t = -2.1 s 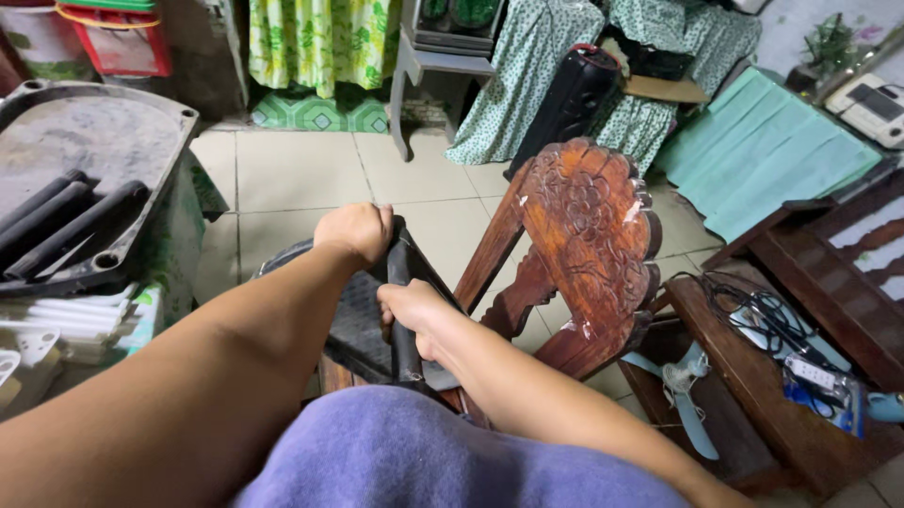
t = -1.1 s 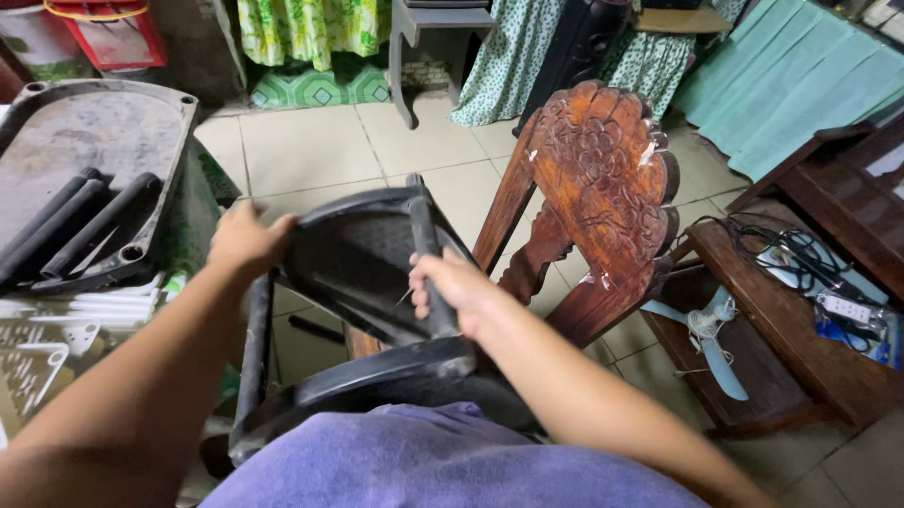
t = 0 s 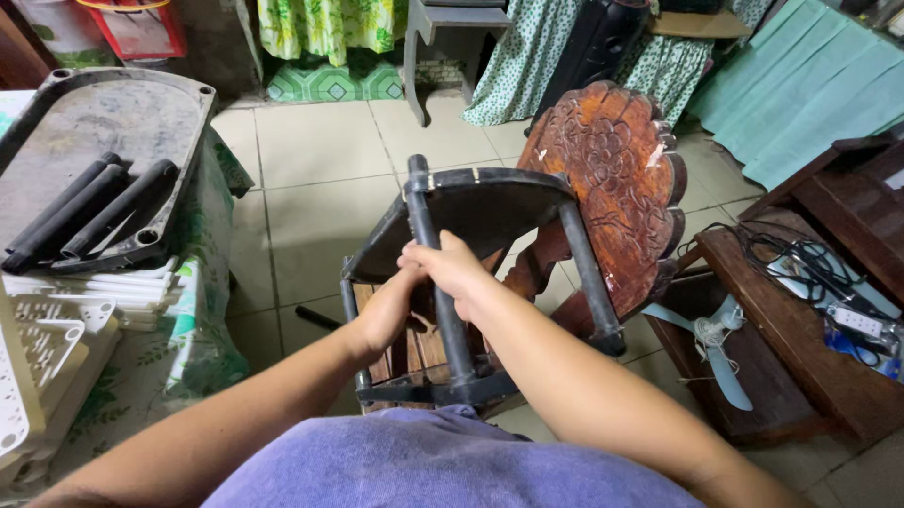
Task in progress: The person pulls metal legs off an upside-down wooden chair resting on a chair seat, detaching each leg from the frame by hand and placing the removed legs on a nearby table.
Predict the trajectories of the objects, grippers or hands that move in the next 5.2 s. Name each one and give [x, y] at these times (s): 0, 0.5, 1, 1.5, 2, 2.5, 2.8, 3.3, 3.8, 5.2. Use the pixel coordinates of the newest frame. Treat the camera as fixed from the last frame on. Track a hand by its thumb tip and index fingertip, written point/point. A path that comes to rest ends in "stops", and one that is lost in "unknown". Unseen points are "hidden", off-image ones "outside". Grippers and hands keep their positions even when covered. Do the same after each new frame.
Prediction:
black plastic two-tier rack with tube legs: [459, 282] [405, 303] [391, 325] [390, 323] [386, 303] [395, 305] [402, 298] [421, 295] [435, 284] [453, 275]
left hand: [415, 267]/[431, 282] [292, 317]/[249, 314] [250, 297]/[246, 316] [294, 248]/[300, 276] [422, 222]/[427, 229] [423, 179]/[407, 197] [389, 162]/[375, 193] [355, 247]/[326, 233] [409, 197]/[374, 196] [426, 207]/[405, 196]
right hand: [408, 247]/[413, 248] [437, 230]/[452, 240] [509, 261]/[511, 269] [496, 301]/[499, 300] [426, 234]/[437, 234] [432, 263]/[444, 232] [441, 264]/[453, 233] [475, 238]/[496, 194] [369, 286]/[397, 262] [367, 277]/[380, 293]

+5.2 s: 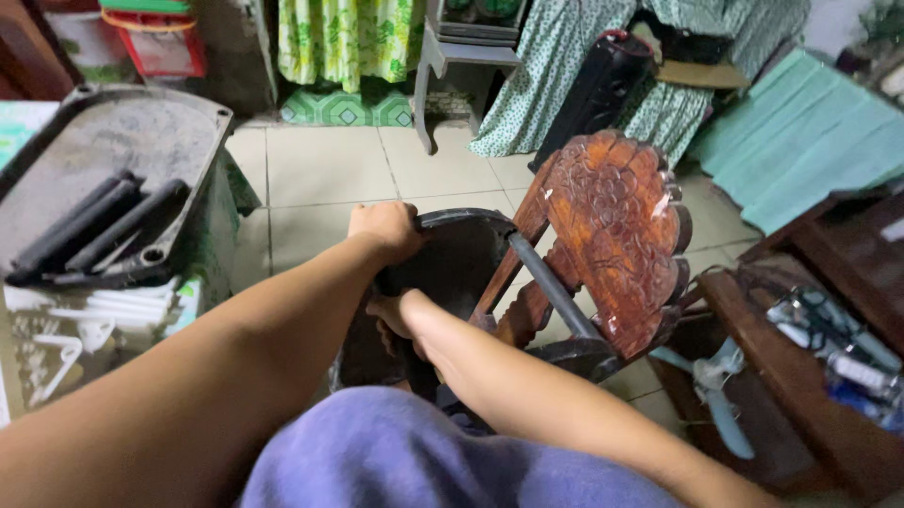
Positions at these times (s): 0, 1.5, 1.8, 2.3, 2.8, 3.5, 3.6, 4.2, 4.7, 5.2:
black plastic two-tier rack with tube legs: [452, 308] [434, 316] [425, 311] [392, 318] [426, 343] [428, 329] [428, 328] [426, 319] [429, 310] [418, 315]
left hand: [430, 239]/[410, 227] [433, 252]/[426, 228] [422, 215]/[407, 195] [383, 168]/[384, 193] [391, 207]/[395, 241] [399, 213]/[397, 238] [394, 207]/[390, 229] [440, 253]/[427, 238] [432, 249]/[425, 232] [445, 227]/[426, 211]
right hand: [366, 304]/[378, 321] [359, 279]/[377, 293] [370, 265]/[384, 273] [375, 239]/[390, 255] [385, 277]/[397, 285] [382, 280]/[400, 285] [377, 276]/[398, 283] [352, 260]/[363, 270] [346, 253]/[352, 269] [360, 250]/[372, 263]

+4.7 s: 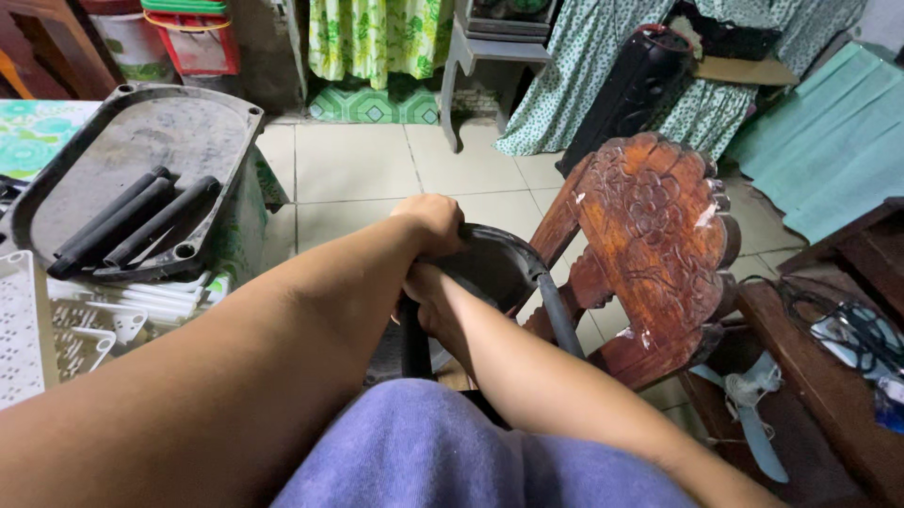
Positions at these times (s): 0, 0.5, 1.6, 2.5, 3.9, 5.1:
black plastic two-tier rack with tube legs: [459, 313] [448, 319] [386, 337] [385, 339] [385, 347] [420, 363]
left hand: [461, 252]/[453, 235] [474, 229]/[455, 213] [260, 289]/[258, 315] [409, 208]/[395, 207] [456, 241]/[442, 209] [463, 270]/[455, 261]
right hand: [376, 257]/[382, 273] [389, 254]/[402, 267] [522, 293]/[524, 300] [427, 263]/[432, 269] [407, 296]/[420, 309] [386, 312]/[398, 324]

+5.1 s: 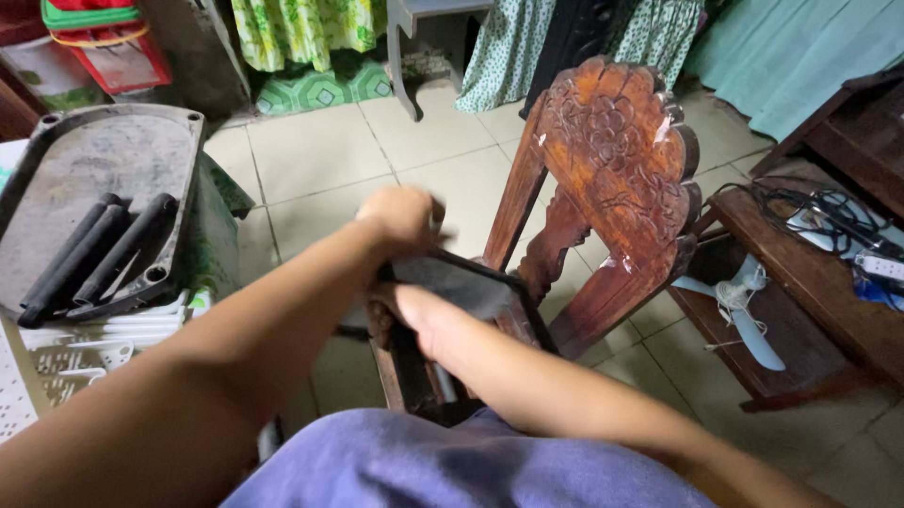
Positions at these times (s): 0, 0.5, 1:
black plastic two-tier rack with tube legs: [410, 336] [343, 330] [357, 312]
left hand: [438, 235]/[429, 228] [382, 181]/[366, 211] [373, 181]/[359, 205]
right hand: [366, 291]/[381, 301] [368, 275]/[373, 287] [370, 279]/[378, 280]

